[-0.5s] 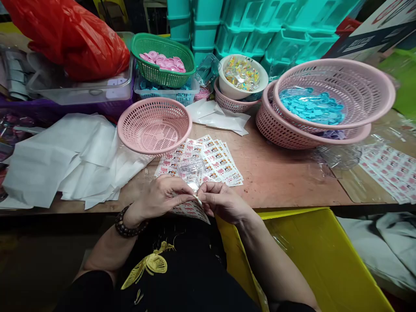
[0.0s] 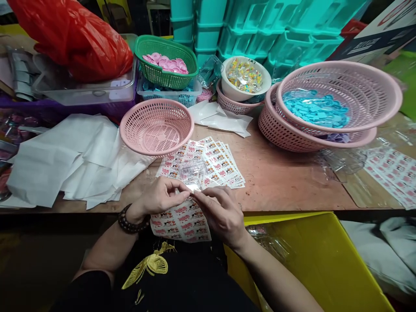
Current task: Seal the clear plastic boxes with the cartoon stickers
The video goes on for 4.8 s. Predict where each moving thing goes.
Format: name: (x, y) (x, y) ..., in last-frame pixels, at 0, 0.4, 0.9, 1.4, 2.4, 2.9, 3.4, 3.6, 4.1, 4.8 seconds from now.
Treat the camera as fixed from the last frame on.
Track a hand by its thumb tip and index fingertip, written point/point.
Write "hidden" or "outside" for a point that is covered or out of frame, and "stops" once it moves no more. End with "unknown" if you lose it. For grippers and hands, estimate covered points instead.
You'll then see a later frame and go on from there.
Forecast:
clear plastic box: (192, 172) (192, 172) (192, 172) (192, 172) (192, 172) (192, 172) (191, 169) (193, 170) (194, 170) (206, 149)
cartoon sticker sheet: (182, 221) (186, 219) (166, 227) (182, 211) (159, 215) (159, 216) (159, 217) (159, 218) (160, 220) (179, 196)
left hand: (192, 194)/(190, 200) (191, 199)/(180, 209) (188, 206)/(186, 213) (174, 191)/(170, 198) (178, 186)/(182, 175) (179, 186)/(183, 176) (181, 188)/(187, 175) (182, 190)/(188, 175) (183, 194)/(180, 171) (206, 163)/(192, 140)
right hand: (202, 201)/(190, 193) (197, 207)/(188, 205) (190, 212)/(188, 216) (184, 238)/(173, 230) (197, 167)/(203, 169) (197, 166)/(202, 170) (196, 166)/(201, 170) (197, 167)/(200, 171) (207, 158)/(213, 154) (212, 157)/(216, 156)

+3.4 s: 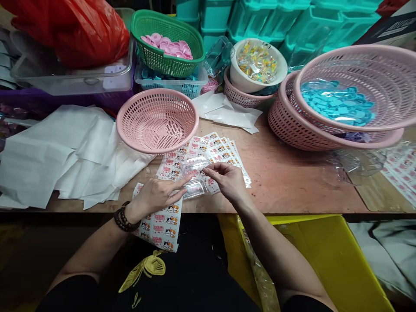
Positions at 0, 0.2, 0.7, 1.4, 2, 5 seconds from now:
clear plastic box: (197, 177) (198, 176) (197, 173) (208, 149) (209, 149) (203, 182)
cartoon sticker sheet: (160, 222) (160, 223) (161, 224) (181, 198) (184, 200) hidden
left hand: (183, 189)/(190, 175) (185, 191)/(191, 174) (185, 196)/(182, 170) (211, 163)/(195, 136) (211, 163)/(200, 146) unknown
right hand: (201, 167)/(205, 170) (201, 168)/(203, 171) (212, 157)/(218, 152) (217, 156)/(221, 154) (218, 158)/(231, 144) (205, 197)/(198, 193)

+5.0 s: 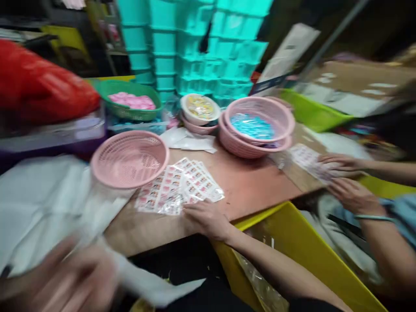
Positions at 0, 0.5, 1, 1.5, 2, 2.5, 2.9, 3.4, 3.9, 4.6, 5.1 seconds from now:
clear plastic box: (171, 203) (171, 203) (171, 203) (171, 203) (171, 203) (171, 203) (171, 203) (166, 203) (167, 202) (167, 200) (193, 199)
cartoon sticker sheet: hidden (180, 217) (186, 224) (190, 229) (178, 244) (180, 232) (150, 265) (151, 253) (151, 248) (151, 244) (151, 252)
right hand: (187, 216)/(180, 215) (196, 197)/(202, 172) (187, 210)/(193, 215) (188, 212)/(188, 212) (191, 245)/(179, 254) (185, 261)/(170, 264) (196, 186)/(200, 187) (169, 191)/(180, 190) (169, 193)/(179, 192) (175, 194)/(180, 194) (212, 195)/(201, 185)

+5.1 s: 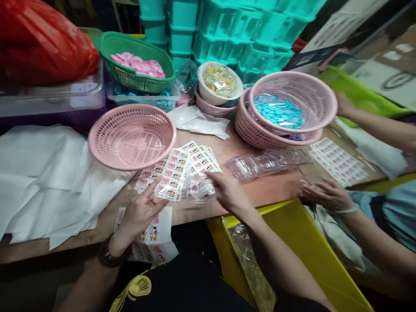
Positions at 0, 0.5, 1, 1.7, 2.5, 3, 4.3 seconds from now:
cartoon sticker sheet: (151, 236) (187, 229) (187, 211) (196, 216) (200, 223) (173, 240) (168, 239)
clear plastic box: (242, 167) (242, 167) (242, 167) (242, 167) (247, 169) (230, 169) (183, 177)
left hand: (166, 195)/(164, 177) (180, 173)/(166, 194) (150, 169)/(161, 171) (197, 204)/(189, 208) (189, 200)/(183, 202) (191, 195)/(192, 182) (173, 199)/(176, 181)
right hand: (221, 186)/(209, 174) (258, 246)/(255, 246) (208, 210)/(208, 189) (211, 205)/(212, 205) (236, 181)/(254, 160) (235, 175)/(248, 165) (185, 190)/(190, 194)

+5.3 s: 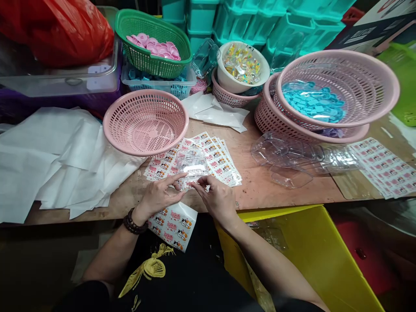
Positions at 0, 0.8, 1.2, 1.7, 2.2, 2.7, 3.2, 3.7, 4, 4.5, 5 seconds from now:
cartoon sticker sheet: (174, 224) (181, 211) (181, 211) (180, 211) (173, 217) (174, 206) (191, 206) (191, 230) (188, 211) (200, 215) (190, 206)
clear plastic box: (192, 168) (197, 166) (198, 167) (197, 172) (196, 166) (191, 167) (191, 167) (191, 167) (191, 167) (191, 167) (182, 175)
left hand: (182, 191)/(185, 173) (189, 186)/(191, 172) (193, 187)/(191, 172) (192, 187)/(190, 171) (184, 191)/(181, 166) (171, 174)/(170, 171) (188, 199)/(186, 195) (197, 215)/(184, 221) (190, 203)/(189, 204) (183, 196)/(187, 189) (179, 206)/(181, 206)
right hand: (192, 181)/(198, 185) (199, 181)/(199, 182) (205, 182)/(211, 175) (198, 178)/(205, 170) (191, 175)/(204, 154) (188, 200)/(184, 178) (201, 209)/(203, 193) (200, 215)/(194, 219) (200, 203)/(192, 202) (213, 183)/(210, 179) (187, 166)/(198, 169)

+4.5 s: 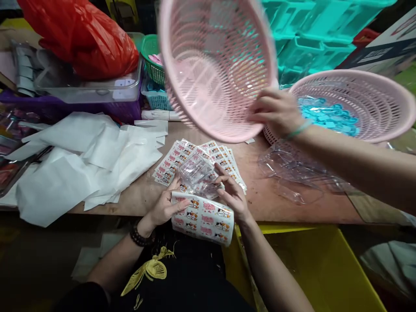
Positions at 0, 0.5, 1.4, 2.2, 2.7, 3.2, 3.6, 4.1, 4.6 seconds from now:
cartoon sticker sheet: (203, 218) (193, 210) (190, 209) (191, 208) (194, 209) (195, 200) (191, 193) (188, 212) (188, 199)
clear plastic box: (198, 173) (188, 179) (185, 176) (192, 176) (193, 172) (189, 174) stops
left hand: (188, 199)/(192, 193) (183, 208)/(185, 209) (182, 204)/(183, 206) (184, 200)/(186, 201) (184, 199)/(187, 204) (187, 194)/(190, 190) (180, 185)/(175, 182) (188, 201)/(182, 204) (182, 198)/(181, 199)
right hand: (217, 188)/(215, 185) (193, 170)/(203, 174) (188, 162)/(195, 165) (192, 161)/(206, 150) (187, 165)/(198, 157) (190, 189)/(194, 184) (200, 193)/(208, 190) (205, 201)/(199, 201) (191, 163)/(201, 169)

